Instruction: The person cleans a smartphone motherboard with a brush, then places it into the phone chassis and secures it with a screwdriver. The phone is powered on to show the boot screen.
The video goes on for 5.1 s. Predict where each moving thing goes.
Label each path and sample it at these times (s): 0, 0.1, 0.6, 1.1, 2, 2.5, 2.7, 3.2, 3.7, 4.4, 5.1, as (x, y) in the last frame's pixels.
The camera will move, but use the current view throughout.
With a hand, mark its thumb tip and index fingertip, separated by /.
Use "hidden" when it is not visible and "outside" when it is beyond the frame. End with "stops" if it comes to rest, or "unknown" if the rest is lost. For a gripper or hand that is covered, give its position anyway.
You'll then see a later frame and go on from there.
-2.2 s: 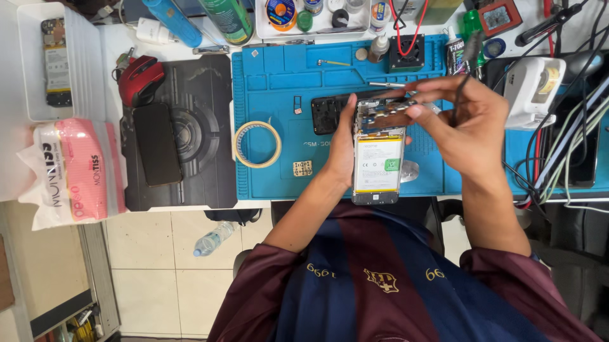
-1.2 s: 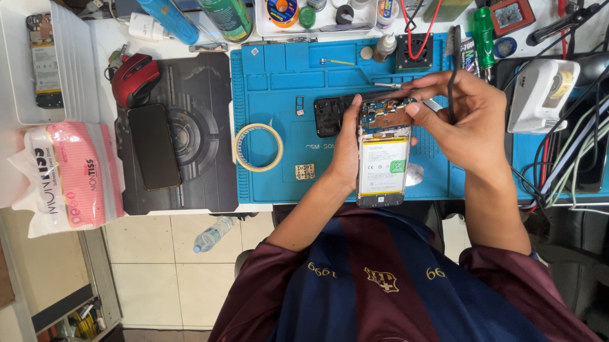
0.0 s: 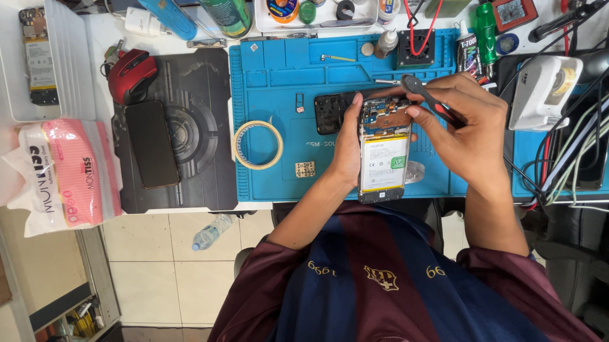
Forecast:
black and red cleaning brush: (433, 103) (432, 103) (434, 96) (429, 94) (399, 169) (399, 175) (439, 144) (446, 101) (466, 104) (475, 113) (467, 106)
left hand: (354, 95)/(401, 91) (355, 94)/(401, 90) (355, 95)/(402, 90) (361, 97)/(402, 90) (356, 96)/(401, 94) (361, 105)/(407, 96) (362, 104)/(408, 92) (351, 104)/(397, 93) (382, 124)/(389, 114) (374, 121)/(389, 106) (371, 123)/(382, 103)
right hand: (410, 109)/(414, 90) (410, 109)/(413, 91) (414, 107)/(414, 94) (414, 104)/(412, 92) (375, 158)/(384, 126) (376, 160)/(389, 134) (408, 131)/(428, 109) (394, 124)/(407, 100) (406, 120)/(419, 102) (405, 122)/(433, 92) (428, 113)/(441, 96)

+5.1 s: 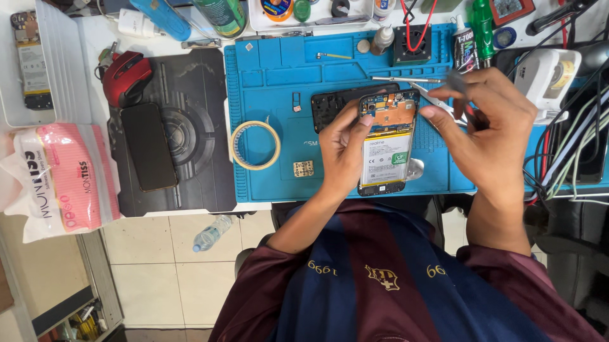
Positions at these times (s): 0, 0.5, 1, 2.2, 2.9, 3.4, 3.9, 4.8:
opened phone chassis with battery: (387, 144) (337, 125) (353, 124) (365, 132) (376, 135) stops
copper-shielded phone motherboard: (389, 110) (322, 90) (341, 88) (363, 97) (375, 102) (378, 103) stops
black and red cleaning brush: (466, 103) (445, 94) (510, 89) (472, 88) (497, 130) (466, 152) (469, 146) (499, 94)
silver precision screwdriver: (408, 80) (408, 80) (408, 80) (438, 76) (499, 115) (477, 138) (476, 132) (487, 78)
left hand: (369, 121)/(379, 100) (304, 100)/(333, 82) (326, 97)/(352, 89) (346, 108)/(365, 99) (359, 116)/(377, 106) (363, 119)/(377, 105) (364, 121)/(377, 108) (358, 114)/(383, 109)
right hand: (426, 110)/(440, 93) (428, 109)/(441, 99) (493, 100)/(492, 101) (462, 84)/(464, 74) (431, 92)/(456, 90) (419, 100)/(444, 103) (420, 95)/(444, 98) (439, 88)/(457, 78)

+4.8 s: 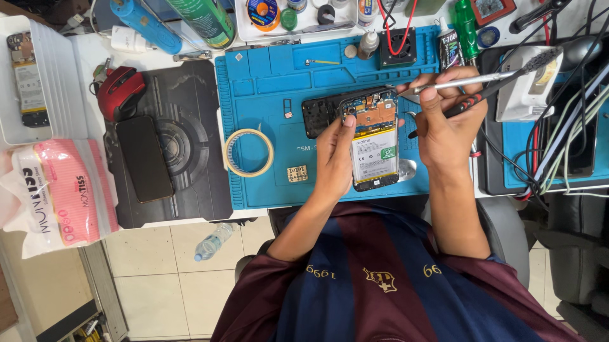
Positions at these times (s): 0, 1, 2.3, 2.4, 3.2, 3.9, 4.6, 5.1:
black and red cleaning brush: (483, 94) (498, 110) (429, 106) (445, 94) (499, 111) (483, 117) (476, 150) (454, 157)
silver precision screwdriver: (462, 82) (482, 93) (447, 84) (472, 80) (480, 103) (470, 107) (464, 134) (445, 140)
right hand: (426, 91)/(443, 81) (438, 89)/(454, 87) (406, 113)/(406, 98) (409, 104)/(413, 96) (420, 101)/(435, 89) (412, 102)/(423, 90) (416, 108)/(429, 105) (405, 108)/(416, 108)

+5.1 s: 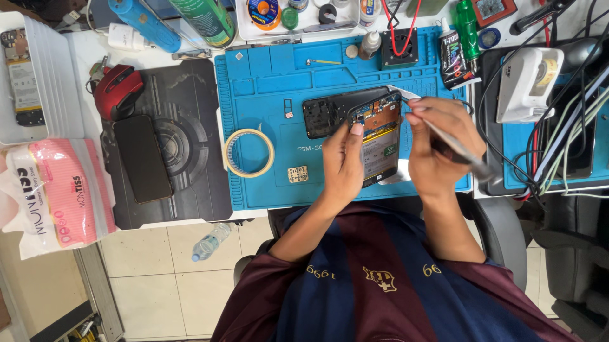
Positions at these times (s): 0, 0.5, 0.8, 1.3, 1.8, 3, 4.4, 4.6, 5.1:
black and red cleaning brush: (457, 158) (493, 117) (485, 102) (491, 90) (488, 92) (458, 96) (454, 96) (452, 96) (441, 92)
silver precision screwdriver: (449, 141) (482, 103) (477, 89) (484, 87) (480, 90) (465, 83) (462, 84) (459, 84) (448, 77)
right hand: (408, 108)/(419, 108) (425, 100)/(440, 91) (426, 101)/(440, 95) (403, 105)/(433, 97) (401, 108)/(430, 99) (410, 113)/(408, 101) (400, 117)/(407, 116) (398, 118)/(410, 117) (391, 113)/(395, 107)

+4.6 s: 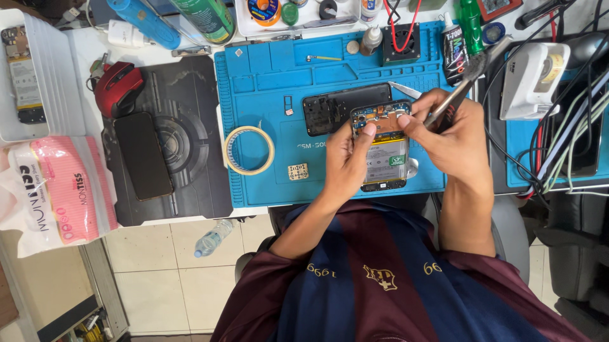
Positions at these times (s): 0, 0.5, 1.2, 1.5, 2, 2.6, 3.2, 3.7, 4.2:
opened phone chassis with battery: (383, 145) (378, 142) (374, 141) (374, 141) (375, 141) (375, 140) (369, 140) stops
copper-shielded phone motherboard: (383, 120) (375, 111) (369, 113) (369, 114) (370, 114) (369, 113) (361, 114) stops
black and red cleaning brush: (457, 95) (445, 91) (450, 90) (453, 89) (454, 91) (478, 110) (489, 121) (482, 127) (480, 135)
silver precision screwdriver: (464, 83) (453, 76) (458, 76) (460, 76) (462, 77) (483, 111) (470, 114) (463, 119) (460, 126)
left hand: (372, 124)/(383, 122) (366, 115)/(379, 113) (371, 122)/(374, 114) (372, 121)/(376, 113) (373, 123)/(377, 115) (371, 120)/(377, 111) (376, 116)/(373, 107) (382, 116)/(373, 104) (383, 116)/(374, 105)
right hand: (402, 118)/(413, 117) (395, 113)/(399, 106) (396, 109)/(398, 101) (400, 109)/(399, 102) (399, 114)/(402, 104) (432, 107)/(416, 104) (421, 111)/(435, 96) (413, 112)/(423, 104) (411, 116)/(421, 109)

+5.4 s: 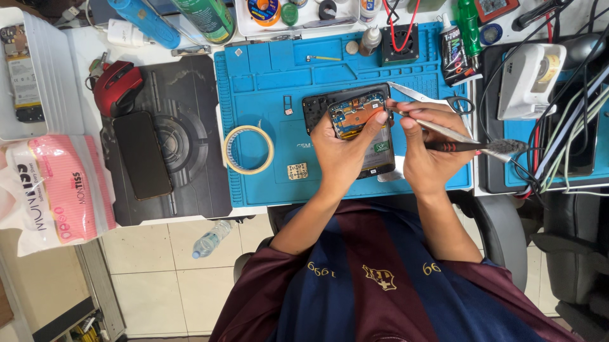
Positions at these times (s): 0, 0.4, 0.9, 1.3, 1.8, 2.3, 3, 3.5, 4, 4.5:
copper-shielded phone motherboard: (358, 111) (359, 111) (358, 114) (359, 119) (359, 122) stops
black and red cleaning brush: (471, 146) (422, 176) (442, 172) (463, 119) (453, 106) (454, 110) (461, 106) stops
silver precision screwdriver: (452, 135) (422, 166) (441, 159) (457, 103) (436, 106) (433, 112) (443, 108) stops
left hand: (382, 116)/(371, 105) (382, 116)/(372, 104) (381, 115)/(372, 105) (382, 120)/(373, 110) (384, 121)/(371, 109) (386, 123)/(372, 111) stops
right hand: (401, 118)/(414, 113) (389, 124)/(398, 127) (403, 124)/(414, 122) (415, 110)/(402, 104) (389, 119)/(393, 106) (389, 124)/(394, 107) (391, 117)/(396, 110) stops

